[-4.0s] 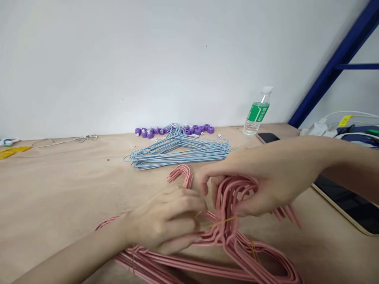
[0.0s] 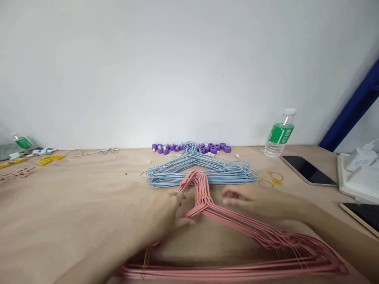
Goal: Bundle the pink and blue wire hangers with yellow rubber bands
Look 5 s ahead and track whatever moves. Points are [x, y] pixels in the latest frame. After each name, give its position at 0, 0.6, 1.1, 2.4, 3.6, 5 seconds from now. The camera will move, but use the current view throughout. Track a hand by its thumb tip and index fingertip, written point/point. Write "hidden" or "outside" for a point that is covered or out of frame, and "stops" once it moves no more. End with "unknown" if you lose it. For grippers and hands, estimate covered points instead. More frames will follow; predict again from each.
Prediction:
left hand: [190, 215]/[185, 201] [190, 158]/[187, 155] [188, 157]/[185, 155] [187, 159]/[184, 157] [187, 156]/[184, 154] [189, 160]/[186, 158]
right hand: [222, 194]/[225, 200] [212, 159]/[213, 159] [215, 158]/[210, 157] [215, 160]/[210, 157] [213, 161]/[210, 155] [213, 163]/[212, 159]

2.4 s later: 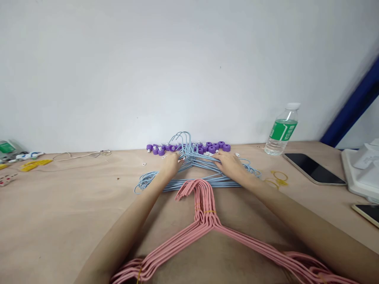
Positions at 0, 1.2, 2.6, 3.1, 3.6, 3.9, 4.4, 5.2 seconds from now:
blue wire hanger bundle: [193, 162] [191, 162] [193, 161] [193, 161] [193, 161] [193, 160] [191, 156] [186, 206]
left hand: [184, 161]/[181, 159] [184, 158]/[181, 155] [186, 162]/[183, 159] [186, 162]/[183, 159] [184, 160]/[182, 158] [184, 160]/[181, 156] [180, 154]/[180, 150] [211, 206]/[208, 192]
right hand: [215, 161]/[209, 159] [212, 163]/[209, 156] [213, 164]/[211, 160] [213, 165]/[213, 162] [211, 168]/[207, 158] [212, 166]/[208, 165] [210, 161]/[207, 154] [242, 198]/[213, 183]

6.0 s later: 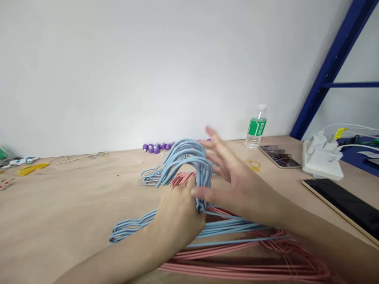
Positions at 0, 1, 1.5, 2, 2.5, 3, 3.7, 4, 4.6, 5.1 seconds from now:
blue wire hanger bundle: [198, 211] [191, 192] [165, 187] stops
yellow rubber band: [245, 170] [245, 170] [245, 170] [245, 170] [245, 170] [245, 170] [250, 164] stops
left hand: [195, 202]/[200, 182] [211, 199]/[205, 181] [174, 183]/[171, 181] [213, 221]/[217, 180] [208, 211]/[215, 201] [208, 202]/[213, 190] stops
right hand: [195, 190]/[192, 136] [160, 145]/[138, 131] [231, 192]/[222, 185] unknown

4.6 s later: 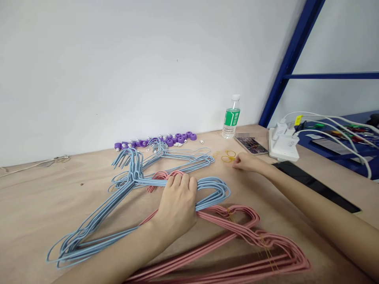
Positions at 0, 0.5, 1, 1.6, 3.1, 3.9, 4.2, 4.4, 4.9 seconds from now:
yellow rubber band: [228, 159] [227, 159] [228, 165] hidden [229, 198] [230, 193] [222, 193] [217, 193] [202, 193]
left hand: [185, 203]/[192, 190] [188, 203]/[193, 189] [189, 203]/[193, 190] [192, 199]/[193, 183] [193, 202]/[196, 185] [192, 202]/[196, 185] [192, 201]/[197, 185] [197, 203]/[199, 186] [198, 199]/[199, 176]
right hand: [228, 165]/[234, 168] [225, 163]/[229, 164] [220, 178]/[207, 161] [203, 200]/[194, 171] [218, 188]/[227, 189] [223, 184]/[220, 158] [219, 177]/[204, 167] [204, 181]/[195, 165] [197, 199]/[189, 188]

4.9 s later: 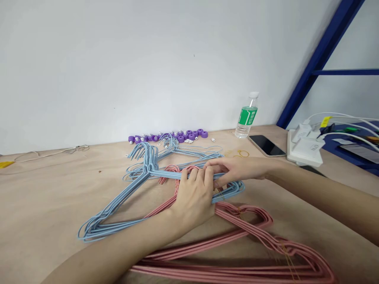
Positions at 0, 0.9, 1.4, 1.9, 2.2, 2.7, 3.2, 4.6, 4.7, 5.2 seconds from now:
blue wire hanger bundle: [153, 185] [152, 185] [155, 184] [139, 139] [136, 156] [141, 180] [140, 187] [140, 187] [141, 188] [145, 184]
yellow rubber band: [218, 186] [186, 186] [210, 188] [211, 116] [172, 141] [62, 212] [79, 230] [78, 220] [75, 218] [102, 194]
yellow rubber band: [240, 158] [240, 158] [240, 158] [240, 158] [240, 158] [240, 158] [236, 152] [197, 169] [184, 171] [177, 170]
left hand: [208, 194]/[211, 172] [185, 214]/[183, 209] [141, 192]/[135, 185] [131, 154]/[109, 160] [134, 134]/[131, 157] [167, 161]/[166, 167] [175, 172]/[173, 176] [184, 170]/[173, 186] [185, 170]/[175, 187] [181, 167]/[171, 183]
right hand: [210, 192]/[201, 182] [217, 187]/[200, 184] [219, 181]/[202, 180] [212, 114]/[210, 112] [178, 219]/[173, 165] [217, 220]/[210, 219] [230, 149]/[229, 149] [194, 171]/[200, 165] [183, 175]/[189, 172] [178, 174]/[183, 165]

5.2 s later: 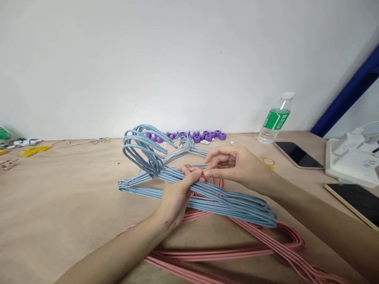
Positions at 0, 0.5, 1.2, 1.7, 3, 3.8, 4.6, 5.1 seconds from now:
blue wire hanger bundle: [167, 181] [170, 179] [169, 178] [163, 176] [147, 160] [242, 215] [214, 208] [214, 212]
yellow rubber band: [128, 185] hidden hidden hidden hidden hidden [324, 262] [324, 268]
yellow rubber band: [203, 171] [204, 168] [204, 175] [214, 162] [229, 177] hidden [161, 245] [149, 263]
yellow rubber band: [272, 166] [272, 166] [272, 166] [272, 166] [272, 166] hidden [253, 158] [220, 198]
left hand: [206, 169]/[193, 184] [209, 172]/[194, 185] [204, 173]/[189, 184] [196, 168]/[180, 179] [178, 140]/[167, 169] [243, 228]/[199, 239] [212, 212]/[209, 219] [218, 226]/[198, 203]
right hand: [203, 175]/[207, 166] [200, 173]/[207, 163] [209, 174]/[207, 173] [220, 195]/[195, 166] [218, 192]/[187, 166] [263, 184]/[235, 172] [248, 157]/[249, 161] [219, 197]/[221, 199]

